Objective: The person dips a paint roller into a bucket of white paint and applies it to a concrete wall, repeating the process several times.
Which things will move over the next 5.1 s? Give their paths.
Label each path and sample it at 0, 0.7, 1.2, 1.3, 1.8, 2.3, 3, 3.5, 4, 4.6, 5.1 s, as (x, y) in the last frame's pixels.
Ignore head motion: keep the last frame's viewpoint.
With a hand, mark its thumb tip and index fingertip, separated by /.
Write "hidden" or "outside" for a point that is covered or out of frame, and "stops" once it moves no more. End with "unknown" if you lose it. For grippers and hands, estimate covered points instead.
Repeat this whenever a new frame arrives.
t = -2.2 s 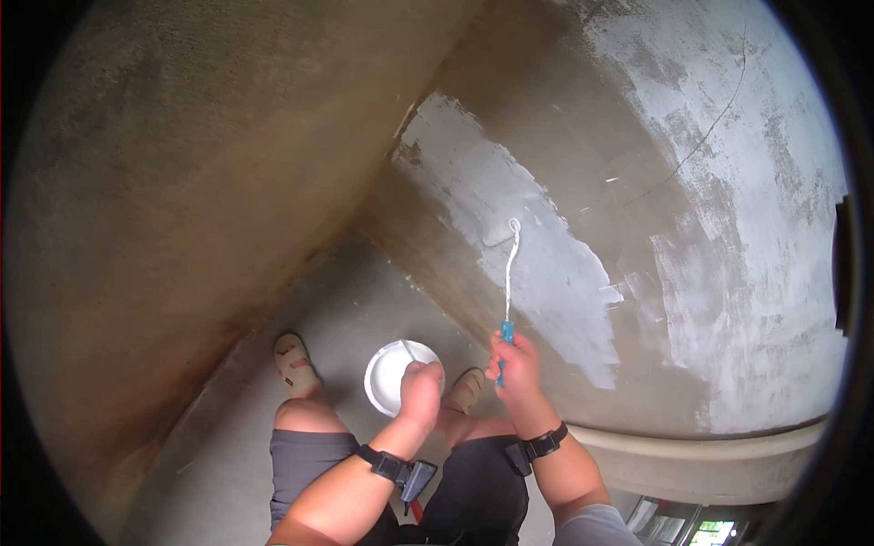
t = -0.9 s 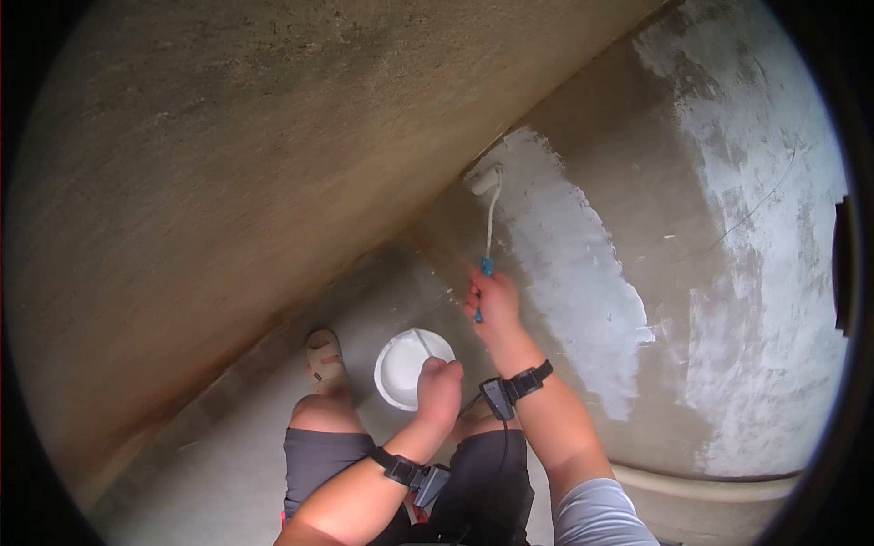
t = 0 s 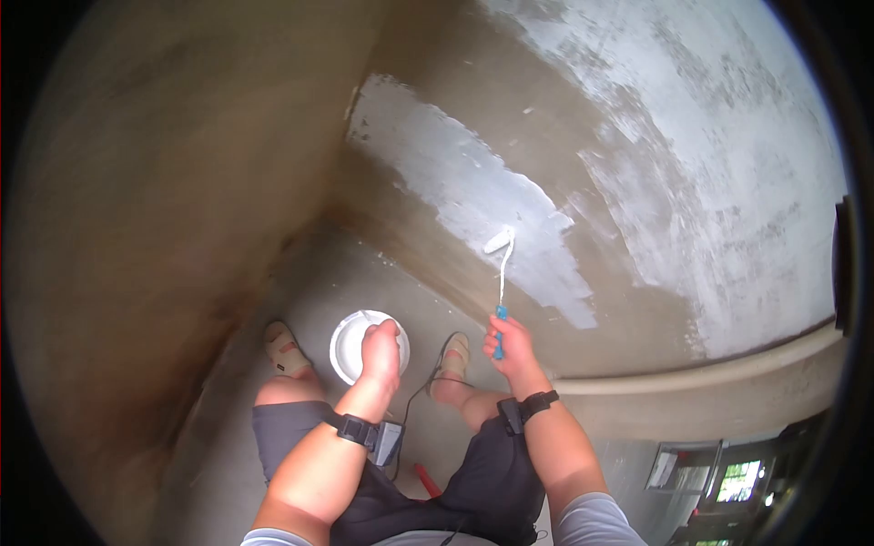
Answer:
small paint roller with blue handle: (501, 287) (500, 311) (549, 302) (553, 301) (551, 296) (546, 296) (569, 277) (531, 294) (521, 299) (495, 297) (489, 309)
small white paint bucket: (369, 348) (428, 360) (432, 366) (428, 367) (438, 359) (438, 357) (436, 360) (423, 357) stops
left hand: (394, 328)/(396, 333) (435, 347)/(432, 349) (445, 347)/(444, 355) (444, 347)/(440, 354) (451, 346)/(446, 353) (458, 338)/(452, 349) (453, 349)/(443, 357) (444, 347)/(435, 355) stops
right hand: (494, 318)/(497, 321) (491, 335)/(486, 341) (537, 326)/(523, 317) (542, 326)/(528, 317) (538, 318)/(526, 317) (534, 317)/(522, 320) (555, 299)/(540, 299) (518, 315)/(507, 318) (507, 319)/(498, 326) (489, 319)/(485, 328) (480, 327)/(481, 335)

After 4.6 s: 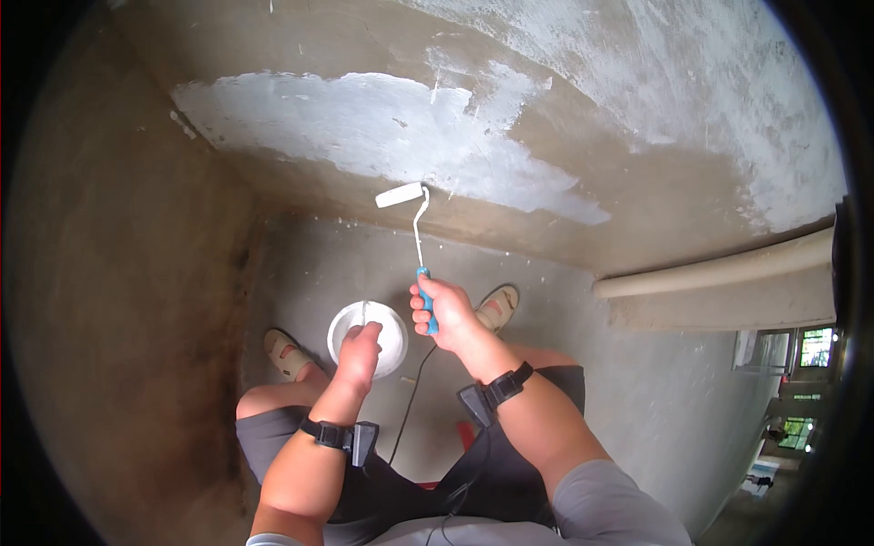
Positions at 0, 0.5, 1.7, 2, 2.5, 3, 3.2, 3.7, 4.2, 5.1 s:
small paint roller with blue handle: (418, 246) (422, 261) (394, 311) (396, 335) (405, 343) (397, 341) stops
small white paint bucket: (367, 340) (369, 346) (342, 334) (343, 334) (356, 333) (374, 327) (376, 326) (365, 327) (376, 328) (376, 329)
left hand: (375, 325)/(378, 332) (382, 326)/(383, 335) (331, 320)/(339, 323) (323, 322)/(330, 334) (336, 323)/(344, 336) (357, 316)/(366, 330) (358, 317)/(365, 329) (353, 317)/(363, 331) (359, 318)/(368, 332) (362, 320)/(371, 332)
right hand: (421, 277)/(418, 292) (418, 289)/(420, 300) (424, 335)/(434, 347) (422, 354)/(435, 361) (431, 363)/(445, 374) (412, 357)/(428, 370) (413, 357)/(429, 368) (417, 354)/(431, 367) (408, 353)/(410, 363) (412, 352)/(414, 362)

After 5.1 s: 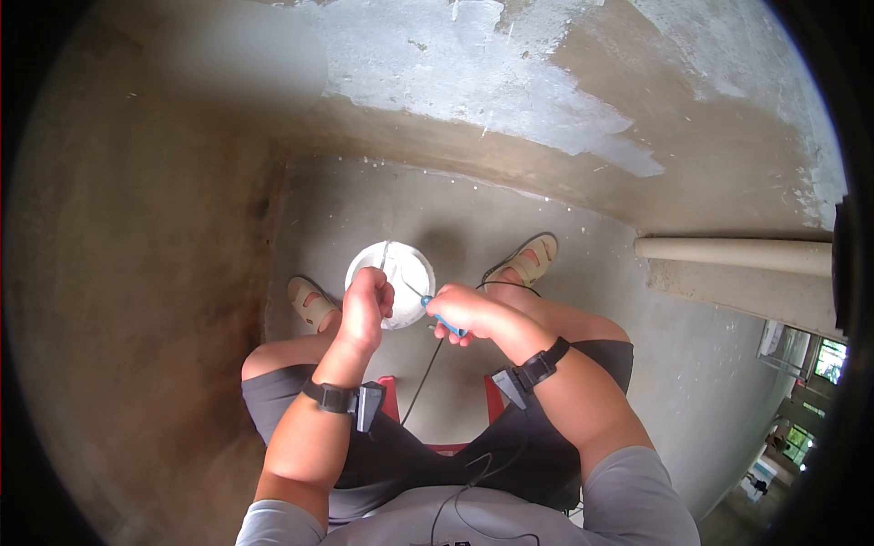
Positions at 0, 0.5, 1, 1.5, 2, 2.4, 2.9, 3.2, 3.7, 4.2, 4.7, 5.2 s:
small paint roller with blue handle: (417, 292) (426, 292) (423, 292) (417, 283) (418, 280) (417, 283) (410, 268) (403, 280) (404, 275) (413, 269) stops
right hand: (431, 309)/(433, 321) (442, 310)/(447, 323) (434, 309)/(436, 320) (430, 302)/(430, 309) (429, 294)/(427, 303) (431, 298)/(437, 300) (431, 272)/(442, 266) (428, 291)/(426, 279) (433, 284)/(436, 279) (443, 260)/(463, 279) (438, 272)/(450, 269) (437, 264)/(463, 279)

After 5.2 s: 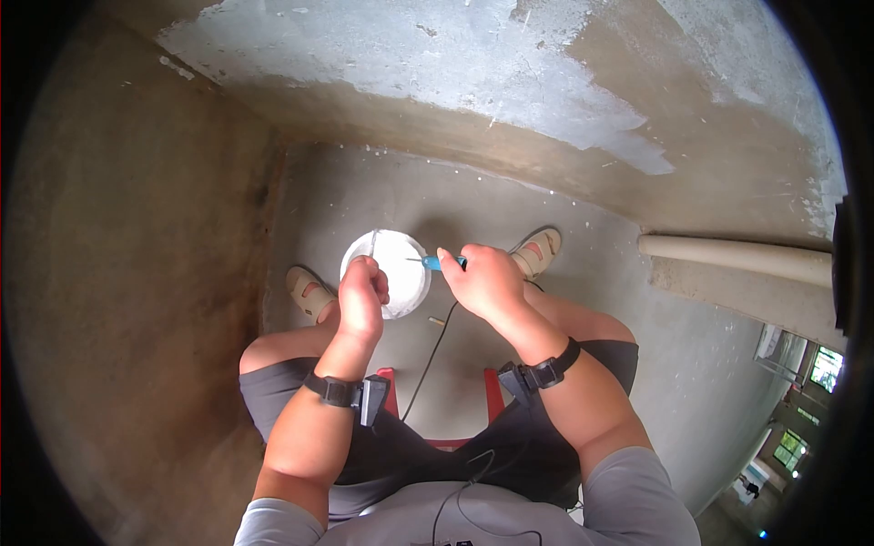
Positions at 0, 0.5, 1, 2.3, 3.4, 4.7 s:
right hand: (444, 257)/(470, 273) (446, 261)/(458, 254) (433, 262)/(455, 263) (436, 258)/(456, 260) (447, 261)/(467, 261) (445, 256)/(468, 262)

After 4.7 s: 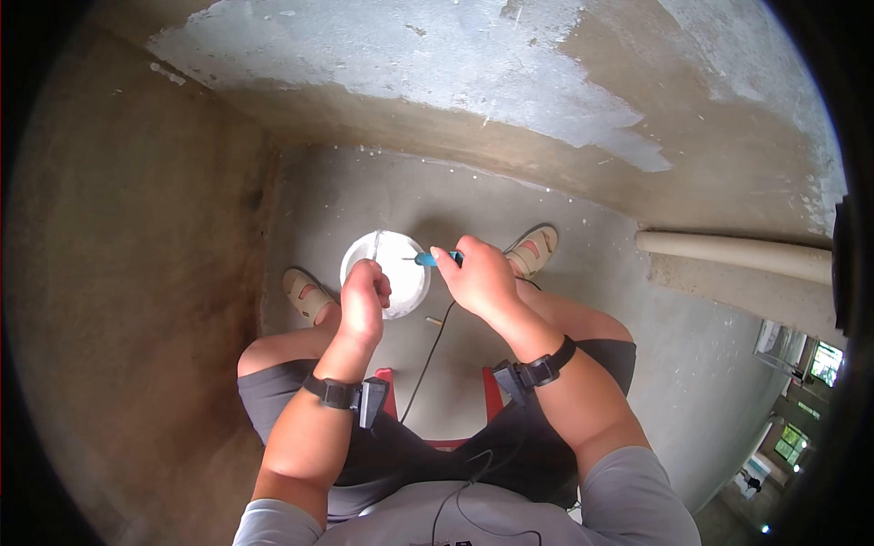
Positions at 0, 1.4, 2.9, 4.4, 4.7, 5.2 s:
small paint roller with blue handle: (411, 259) (415, 276) (424, 297) (420, 293) stops
small white paint bucket: (385, 274) (386, 276) (354, 299) stops
left hand: (372, 270)/(381, 276) (378, 271)/(385, 280) (337, 281)/(332, 288) stops
right hand: (440, 256)/(463, 262) (442, 283)/(463, 294) (462, 324)/(476, 318) (454, 319)/(467, 310) stops

